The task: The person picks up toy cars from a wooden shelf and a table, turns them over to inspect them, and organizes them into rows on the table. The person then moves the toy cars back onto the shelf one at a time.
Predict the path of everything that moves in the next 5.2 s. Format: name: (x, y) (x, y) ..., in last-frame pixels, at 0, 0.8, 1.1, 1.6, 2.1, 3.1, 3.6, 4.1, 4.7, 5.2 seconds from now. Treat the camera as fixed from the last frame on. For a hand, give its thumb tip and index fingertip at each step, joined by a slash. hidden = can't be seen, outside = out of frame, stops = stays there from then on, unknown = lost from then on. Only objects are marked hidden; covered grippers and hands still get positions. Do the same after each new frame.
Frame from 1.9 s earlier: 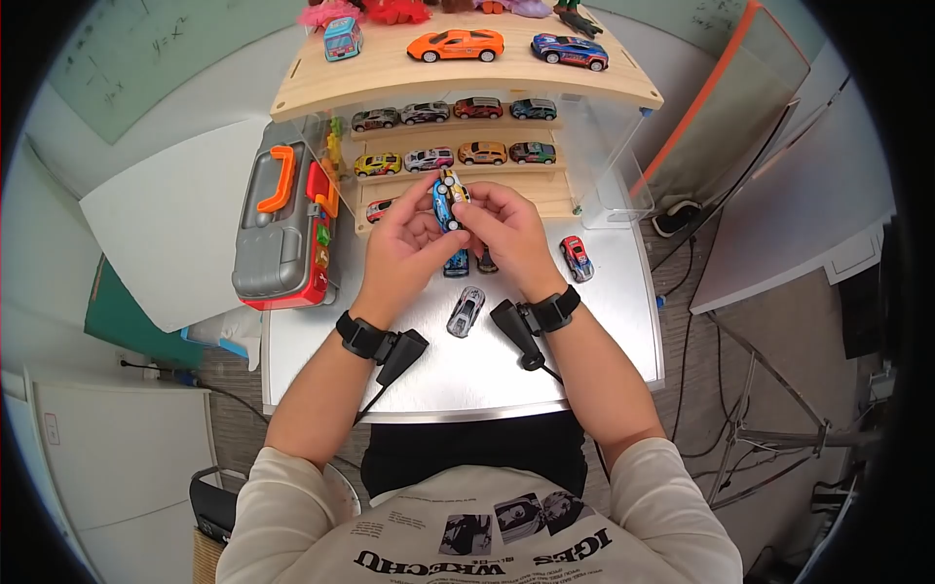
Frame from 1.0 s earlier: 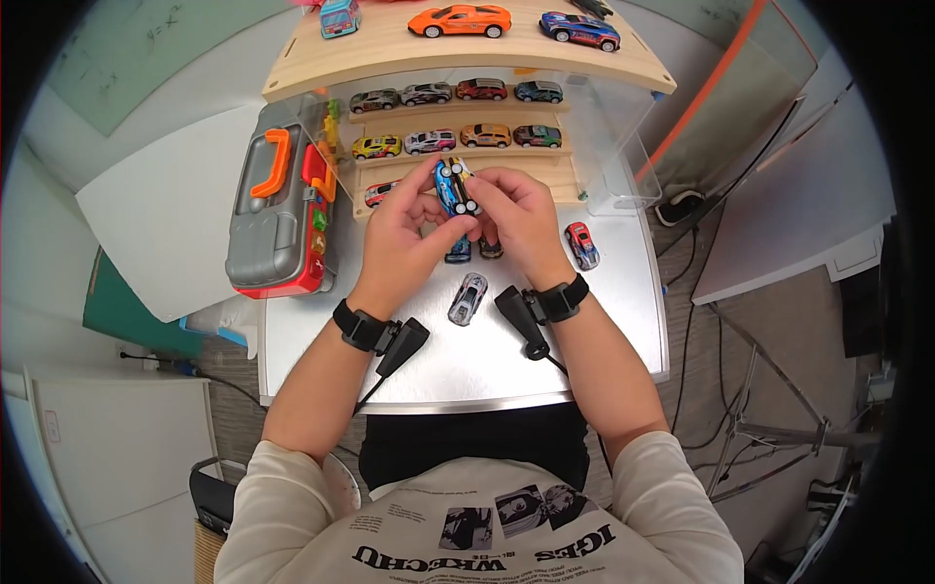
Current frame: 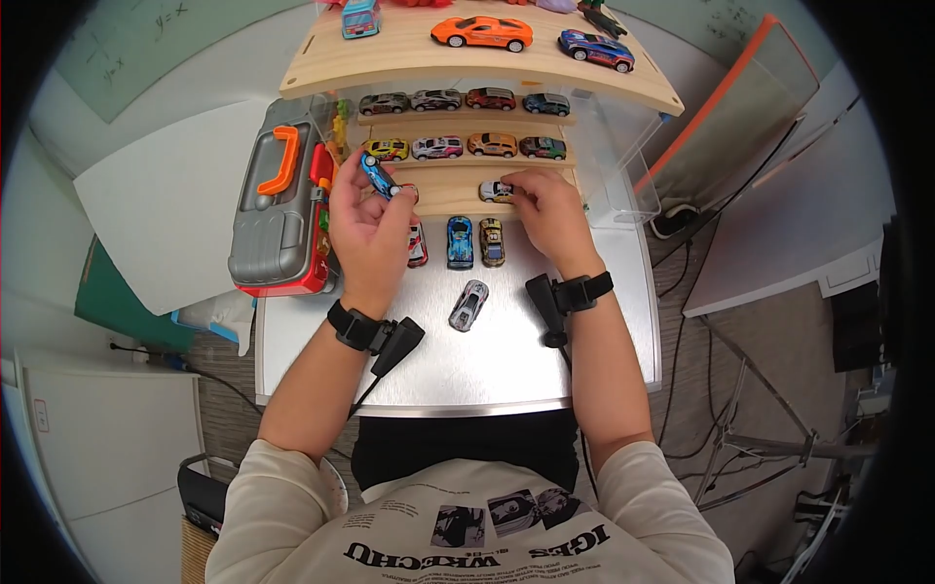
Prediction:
white and yellow toy car: (498, 191) (465, 189) (459, 189) (452, 188) (443, 190) stops
black and gold toy car: (492, 242) (492, 242) (492, 242) (492, 242) (490, 246) (523, 193) (513, 191) (508, 190) (502, 183) (499, 187)
right hand: (519, 194)/(508, 178) (502, 200)/(486, 187) (496, 203)/(483, 196) (494, 202)/(481, 195) (486, 236)/(502, 225) (538, 196)/(532, 179) (524, 198)/(519, 181) (525, 201)/(519, 191) (527, 196)/(519, 189) (517, 194)/(512, 169)

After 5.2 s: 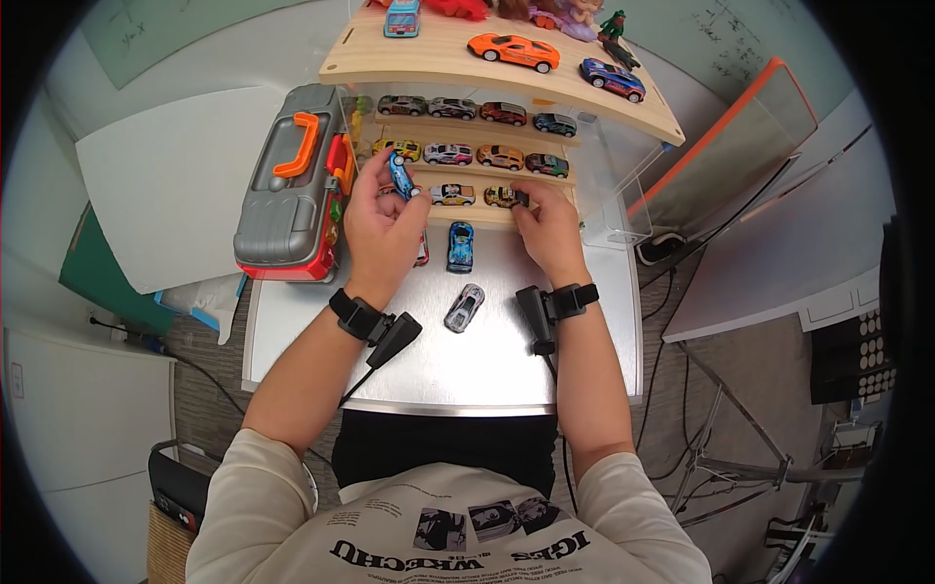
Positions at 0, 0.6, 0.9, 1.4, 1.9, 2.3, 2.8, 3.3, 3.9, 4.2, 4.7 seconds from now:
blue toy car with white wheels: (402, 175) (401, 175) (400, 176) (400, 176) (401, 175) (399, 175) (413, 181) (457, 205) (465, 204) (462, 203) (465, 211)
blue toy car with black wheels: (460, 247) (460, 247) (460, 247) (460, 247) (460, 247) (458, 251) (475, 233) (478, 203) (484, 197) (483, 199) (482, 209)
left hand: (421, 195)/(391, 152) (421, 195)/(390, 151) (421, 195)/(390, 151) (420, 195)/(390, 150) (420, 194)/(388, 150) (420, 193)/(388, 150) (431, 202)/(408, 153) (462, 239)/(463, 168) (476, 245)/(462, 168) stops
right hand: (519, 206)/(516, 182) (515, 207)/(508, 186) (513, 209)/(505, 187) (513, 212)/(511, 192) (515, 203)/(516, 185) (454, 278)/(450, 245) (467, 255)/(467, 234) (480, 235)/(481, 175) (487, 227)/(486, 167) (486, 228)/(484, 170) (485, 233)/(475, 180)

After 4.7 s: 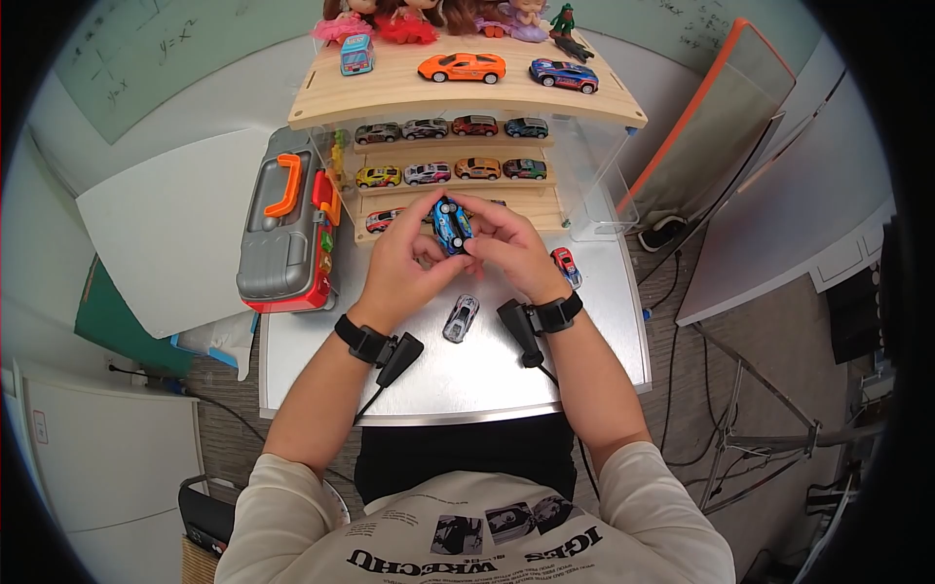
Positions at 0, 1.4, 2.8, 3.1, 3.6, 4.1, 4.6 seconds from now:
blue toy car with white wheels: (446, 226) (432, 220) (477, 226) (482, 221) (488, 214) (469, 215) (468, 216)
blue toy car with black wheels: (462, 222) (529, 208) stops
left hand: (463, 261)/(439, 192) (455, 250)/(419, 184) (467, 265)/(454, 205) (447, 248)/(433, 223) (444, 250)/(433, 229) stops
right hand: (466, 245)/(451, 195) (545, 214)/(533, 196) (470, 247)/(470, 253) (475, 244)/(477, 250) (477, 236)/(477, 242) (464, 240)/(451, 209) (464, 237)/(454, 223)

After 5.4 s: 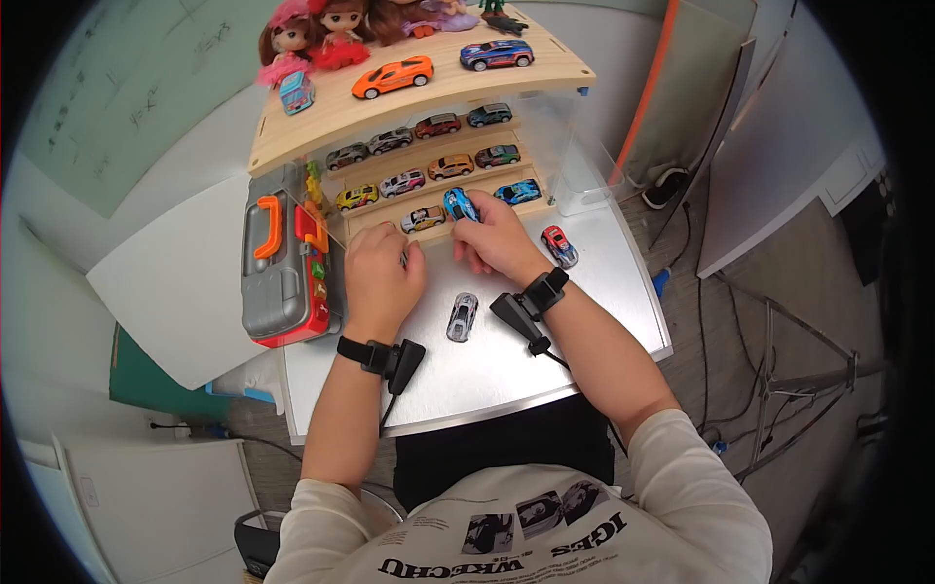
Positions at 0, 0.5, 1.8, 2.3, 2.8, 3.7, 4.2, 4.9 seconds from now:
blue toy car with white wheels: (460, 206) (442, 271) (461, 272) (468, 265) (461, 255) (562, 317) (569, 326) (556, 315)
red, white and yellow toy car: (405, 257) (418, 263) (428, 264) (422, 262) (414, 260) (427, 262) (416, 312) (369, 352)
left hand: (415, 247)/(404, 240) (421, 271)/(398, 257) (441, 277)/(420, 263) (426, 269)/(410, 258) (420, 267)/(401, 259) (424, 275)/(412, 263) (421, 329)/(404, 308) (374, 362)/(364, 341)
right hand: (458, 227)/(449, 216) (442, 254)/(452, 260) (458, 265)/(443, 251) (470, 252)/(458, 243) (478, 265)/(471, 244) (562, 328)/(574, 321) (577, 342)/(582, 319) (564, 326)/(567, 305)

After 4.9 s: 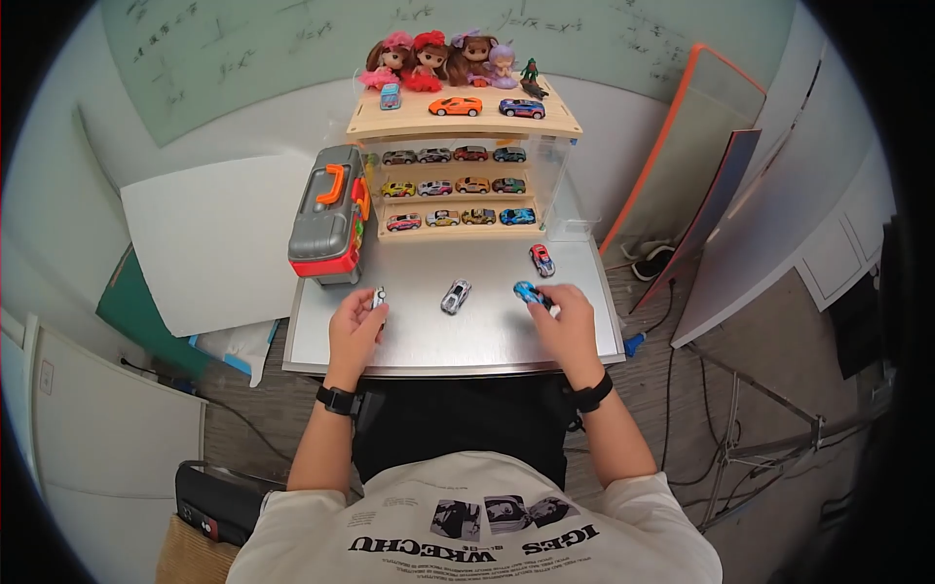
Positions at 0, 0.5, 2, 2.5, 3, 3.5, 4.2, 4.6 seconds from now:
blue toy car with white wheels: (530, 295) (440, 248) (444, 240) (451, 223) (454, 223) (468, 208) stops
red, white and yellow toy car: (380, 298) (380, 300) (402, 268) (450, 270) (410, 261) (461, 246) (417, 268) (468, 254)
left hand: (382, 305)/(377, 291) (385, 309)/(379, 292) (410, 274)/(386, 273) (440, 283)/(430, 272) (396, 271)/(391, 265) (456, 254)/(455, 241) (411, 277)/(409, 267) (462, 262)/(461, 250)
right hand: (535, 304)/(539, 290) (445, 253)/(442, 243) (451, 247)/(450, 232) (458, 229)/(460, 216) (460, 229)/(460, 215) (474, 214)/(478, 202) stops

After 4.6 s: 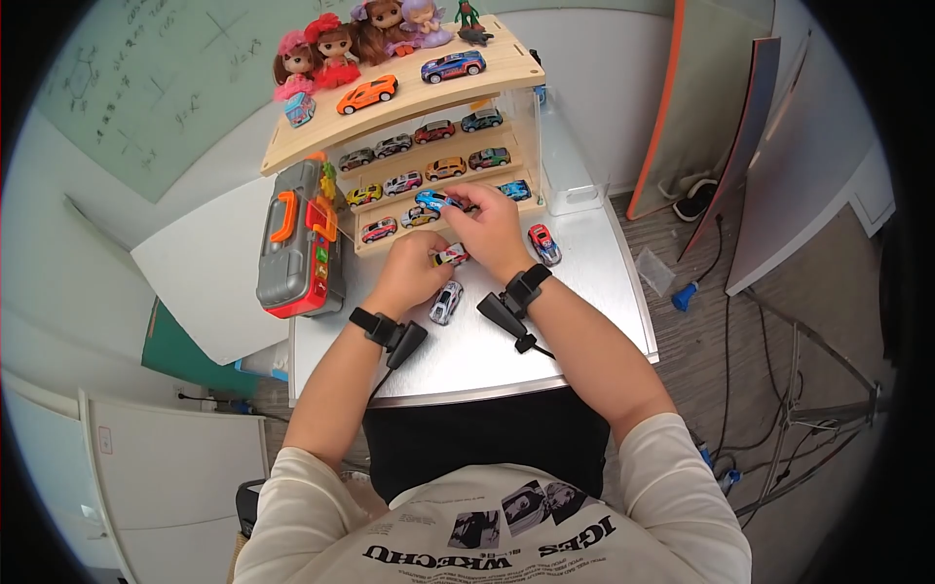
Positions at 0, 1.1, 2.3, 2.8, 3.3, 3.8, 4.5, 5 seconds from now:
blue toy car with white wheels: (437, 200) (436, 201) (431, 210) (435, 229) (446, 242) (436, 245) stops
red, white and yellow toy car: (451, 254) (401, 286) (420, 276) (420, 274) (432, 267) (436, 266) (427, 269) (421, 257)
left hand: (445, 266)/(443, 251) (400, 298)/(399, 284) (417, 288)/(417, 273) (415, 287)/(416, 271) (427, 279)/(430, 259) (430, 279)/(428, 254) (426, 281)/(421, 255) (424, 269)/(412, 254)
right hand: (447, 209)/(448, 192) (446, 208)/(447, 193) (440, 215)/(443, 199) (441, 231)/(442, 217) (452, 245)/(451, 233) (449, 241)/(440, 230) (451, 238)/(447, 232) (451, 243)/(448, 231)

